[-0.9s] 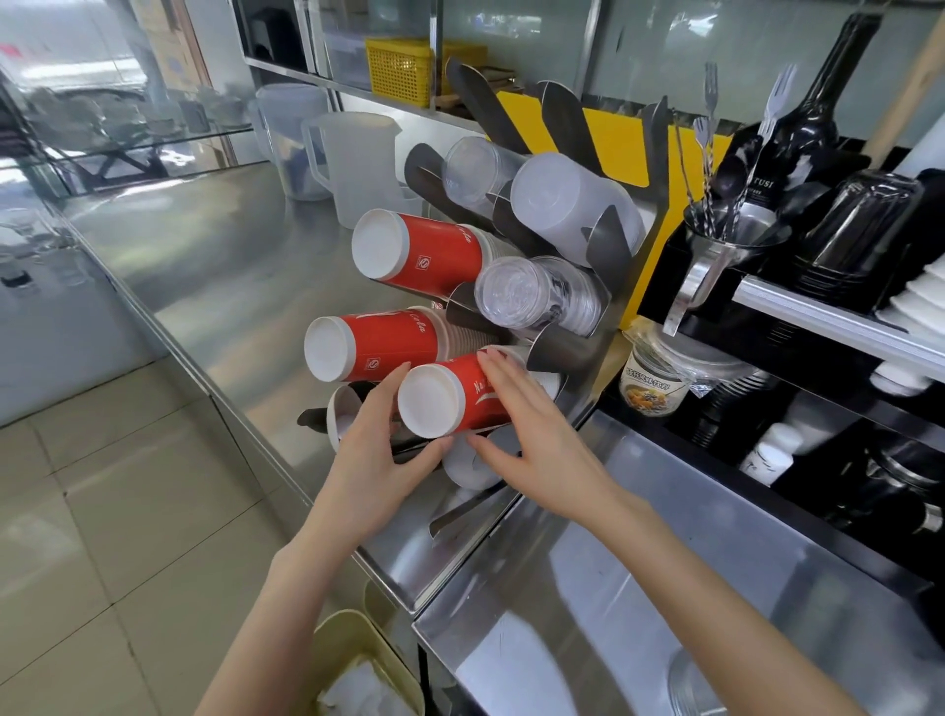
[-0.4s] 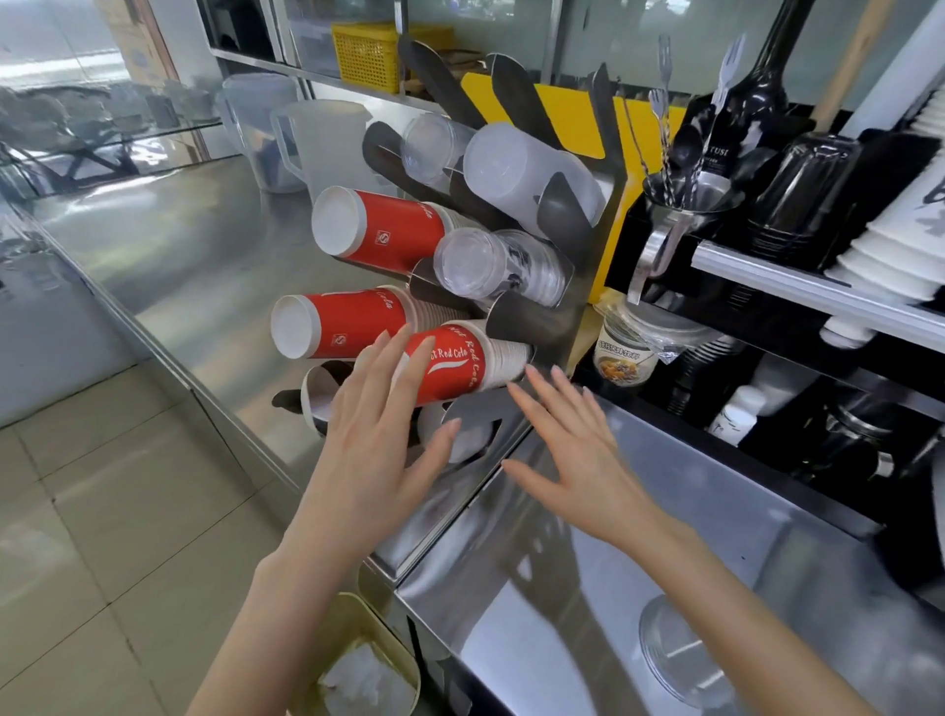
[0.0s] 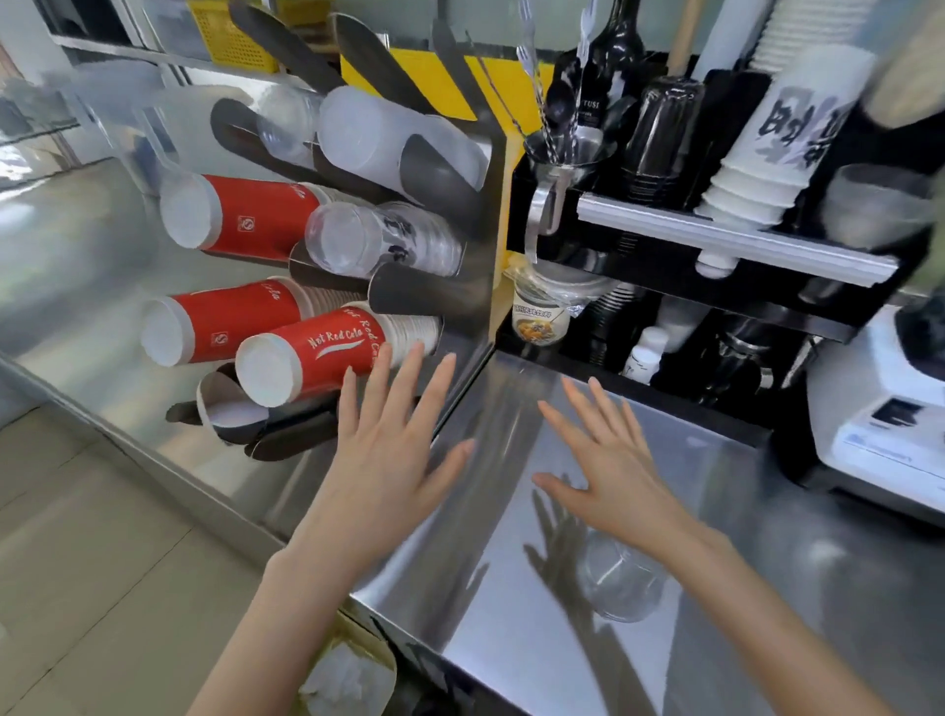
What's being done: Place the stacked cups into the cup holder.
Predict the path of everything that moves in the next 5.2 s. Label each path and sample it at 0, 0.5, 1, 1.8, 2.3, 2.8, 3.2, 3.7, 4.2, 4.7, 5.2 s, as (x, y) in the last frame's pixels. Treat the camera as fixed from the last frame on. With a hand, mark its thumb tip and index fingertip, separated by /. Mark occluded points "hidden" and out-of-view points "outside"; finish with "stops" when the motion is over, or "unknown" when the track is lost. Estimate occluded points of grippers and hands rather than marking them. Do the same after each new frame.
clear plastic cup stack: (622, 573) (622, 573) (618, 563) (616, 561) (590, 505) (503, 437) (441, 363) (346, 233) (352, 209) (361, 234) (391, 243)
left hand: (481, 433)/(452, 360) (590, 523)/(573, 427) (632, 609)/(601, 491) (630, 606)/(616, 525) (608, 569)/(602, 486) (485, 512)/(461, 400) (383, 447)/(342, 322) (261, 289)/(271, 197) (277, 247)/(231, 142) (281, 269)/(246, 169) (301, 248)/(296, 186)
right hand: (535, 472)/(544, 391) (621, 520)/(647, 443) (628, 586)/(666, 507) (637, 603)/(656, 532) (656, 530)/(649, 508) (548, 462)/(542, 447) (470, 395)/(462, 375) (373, 256)/(384, 236) (384, 209)/(393, 191) (386, 230)/(394, 213) (413, 240)/(427, 229)

